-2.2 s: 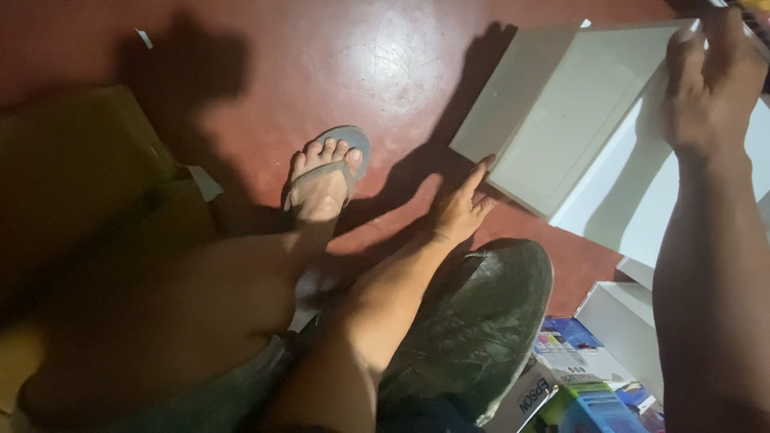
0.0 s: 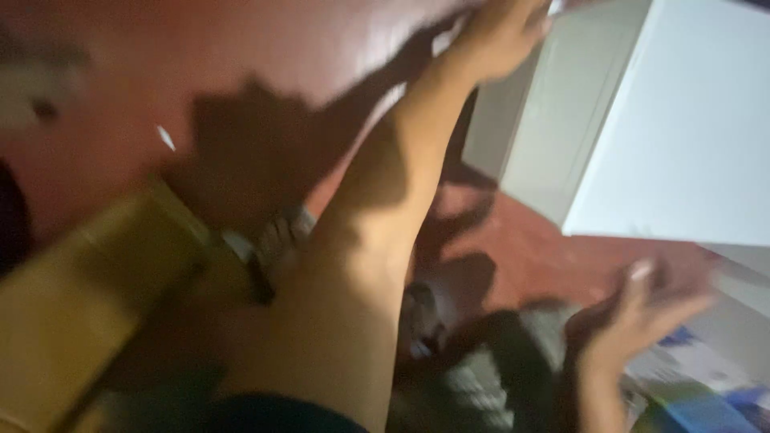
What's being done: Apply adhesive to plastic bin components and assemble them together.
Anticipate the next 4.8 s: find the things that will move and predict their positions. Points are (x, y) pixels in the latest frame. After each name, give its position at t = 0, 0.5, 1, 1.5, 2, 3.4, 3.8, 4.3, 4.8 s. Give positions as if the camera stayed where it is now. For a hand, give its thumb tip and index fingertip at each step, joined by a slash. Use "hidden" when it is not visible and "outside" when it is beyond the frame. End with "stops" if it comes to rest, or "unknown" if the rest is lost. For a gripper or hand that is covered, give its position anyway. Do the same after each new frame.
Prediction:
shallow white plastic drawer bin: hidden (502, 104) (522, 108) (523, 117) (500, 154) (525, 173) (532, 173) (537, 171) (542, 169)
deep white plastic drawer bin: hidden (626, 122) (630, 124) (655, 109) (642, 123) (604, 182) (593, 184) stops
right hand: (649, 259)/(680, 249) (609, 218)/(579, 197) (641, 206)/(599, 159) (700, 211)/(628, 151) (725, 228)/(620, 166) (595, 112)/(638, 63) (589, 122)/(627, 68) (582, 128)/(615, 73) (580, 133)/(613, 77)

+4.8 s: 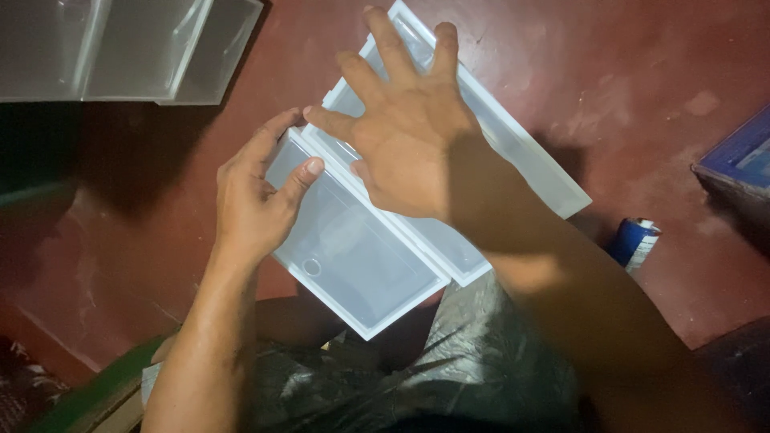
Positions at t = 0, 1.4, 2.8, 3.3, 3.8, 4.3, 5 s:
shallow white plastic drawer bin: (351, 250) (351, 250) (303, 203) (307, 193) (301, 207) (316, 225) (320, 227)
deep white plastic drawer bin: (451, 150) (435, 157) (420, 168) (424, 156) (423, 151) stops
left hand: (327, 163)/(298, 112) (329, 166)/(311, 123) (411, 293)/(350, 197) (413, 289)/(349, 193) (381, 255)/(341, 189) (365, 207)/(256, 123) (364, 206)/(259, 119)
right hand: (362, 166)/(315, 109) (436, 276)/(458, 200) (346, 168)/(328, 62) (346, 158)/(327, 59) (346, 165)/(318, 69) (340, 169)/(313, 77) (339, 166)/(309, 76)

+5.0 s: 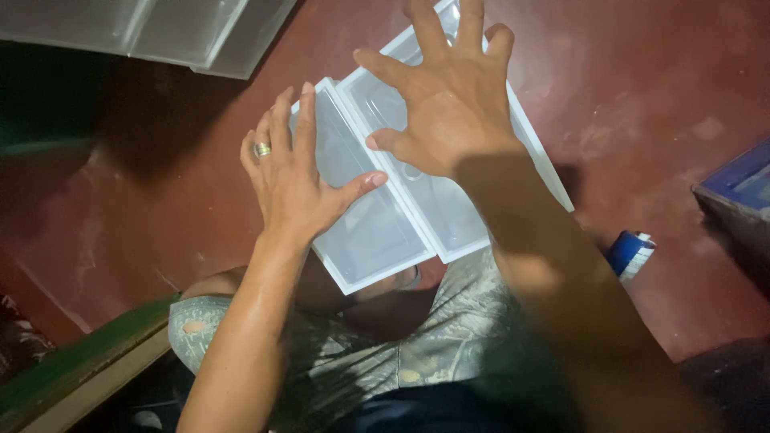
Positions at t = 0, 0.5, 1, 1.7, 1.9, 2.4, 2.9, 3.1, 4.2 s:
shallow white plastic drawer bin: (346, 198) (350, 191) (349, 194) (353, 217) (349, 219) (352, 218) (357, 211) (357, 210) (366, 209)
deep white plastic drawer bin: (451, 135) (446, 136) (436, 130) (426, 140) (418, 130) (417, 138) (418, 127) (428, 127) (438, 127)
left hand: (390, 184)/(309, 89) (390, 179)/(308, 88) (392, 182)/(308, 93) (374, 155)/(316, 91) (368, 158)/(312, 91) (365, 154)/(304, 94) (363, 150)/(306, 91) (363, 150)/(309, 91) (391, 142)/(342, 89)
right hand: (375, 142)/(364, 53) (369, 140)/(358, 51) (368, 136)/(349, 52) (363, 145)/(332, 54) (404, 203)/(385, 123) (439, 260)/(458, 180) (438, 252)/(447, 202) (456, 274)/(462, 275) (549, 206)/(551, 208)

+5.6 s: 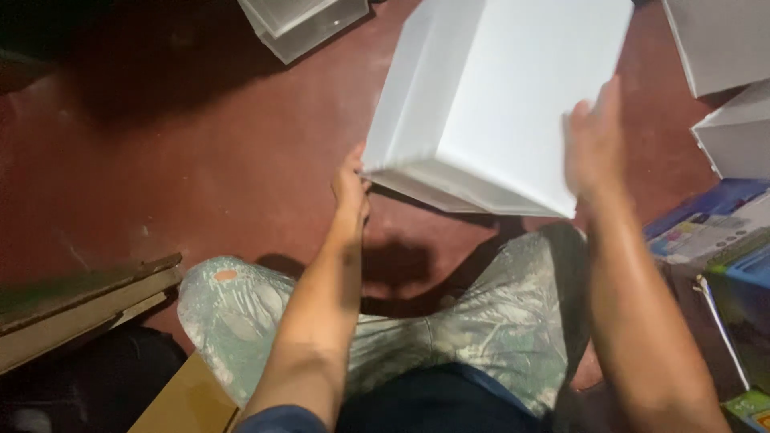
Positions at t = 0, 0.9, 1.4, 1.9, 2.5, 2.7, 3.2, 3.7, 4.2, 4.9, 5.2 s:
shallow white plastic drawer bin: (403, 108) (353, 156) (353, 156) (353, 156) (353, 156) (353, 156) (358, 124) hidden hidden hidden hidden
deep white plastic drawer bin: (523, 96) (441, 133) (439, 115) (433, 116) (433, 113) (435, 109) (452, 117) (458, 128) (549, 135) (584, 122) (584, 122)
narrow white plastic drawer bin: (738, 136) (738, 136) (738, 136) (738, 136) (738, 136) (738, 136) (738, 136) (738, 136) (738, 136) outside outside
left hand: (355, 159)/(365, 143) (325, 37)/(341, 47) (364, 20)/(358, 47) (357, 11)/(355, 42) (362, 21)/(350, 9) (371, 25)/(354, 10) (355, 144)/(394, 156) (347, 108)/(365, 111) (576, 276)/(597, 238) (566, 270)/(579, 225) (645, 257)/(652, 209)
right hand: (577, 107)/(611, 81) (456, 21)/outside outside/(502, 2) (496, 7)/(483, 23) (513, 10)/(506, 12) (488, 10)/outside (496, 151)/(471, 157) (524, 187)/(503, 185) outside outside outside

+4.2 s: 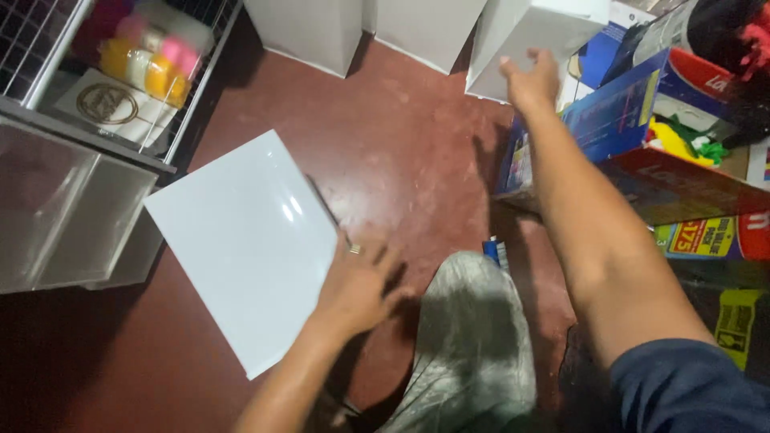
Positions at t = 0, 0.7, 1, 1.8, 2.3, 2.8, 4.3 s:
deep white plastic drawer bin: (250, 247) (233, 234) stops
narrow white plastic drawer bin: (529, 42) (569, 20) (576, 16) (492, 122) (458, 92) (437, 103) (250, 154)
blue caulking gun with adhesive tube: (496, 254) (496, 254) (496, 254) (496, 254) (496, 254) hidden (522, 259)
left hand: (402, 290)/(391, 249) (397, 288)/(380, 246) (428, 234)/(404, 197) (427, 173)/(409, 180) (406, 177)/(416, 186) (398, 79)/(362, 51) (478, 212)/(439, 165)
right hand: (502, 62)/(529, 51) (547, 4)/outside (500, 79)/(557, 34) (525, 52)/(548, 45) (499, 112)/(510, 96) (473, 137)/(494, 97) (511, 281)/(533, 271)

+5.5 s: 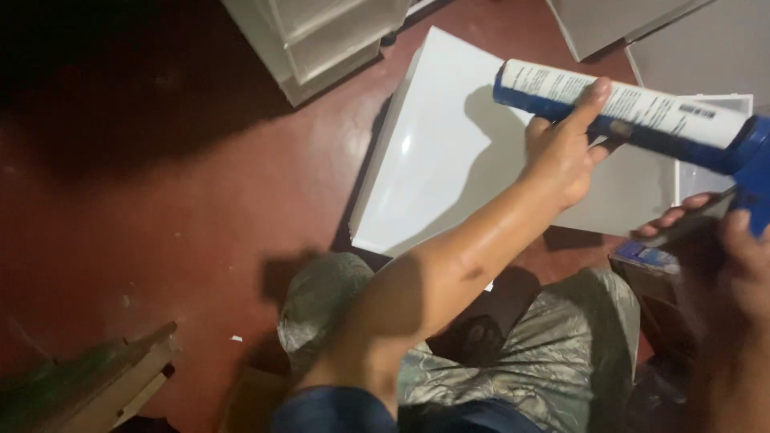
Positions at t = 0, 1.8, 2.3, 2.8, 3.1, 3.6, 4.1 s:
narrow white plastic drawer bin: (662, 174) (662, 174) (662, 174) (662, 174) (662, 174) (688, 193) (658, 182)
blue caulking gun with adhesive tube: (638, 118) (596, 82) (612, 82) (689, 140) (738, 265) (611, 366) (594, 336)
left hand: (604, 84)/(592, 94) (611, 66)/(610, 72) (583, 75)/(625, 79) (707, 164)/(704, 161) (725, 290)/(733, 250) (764, 208)/(725, 181) (700, 198)/(686, 167)

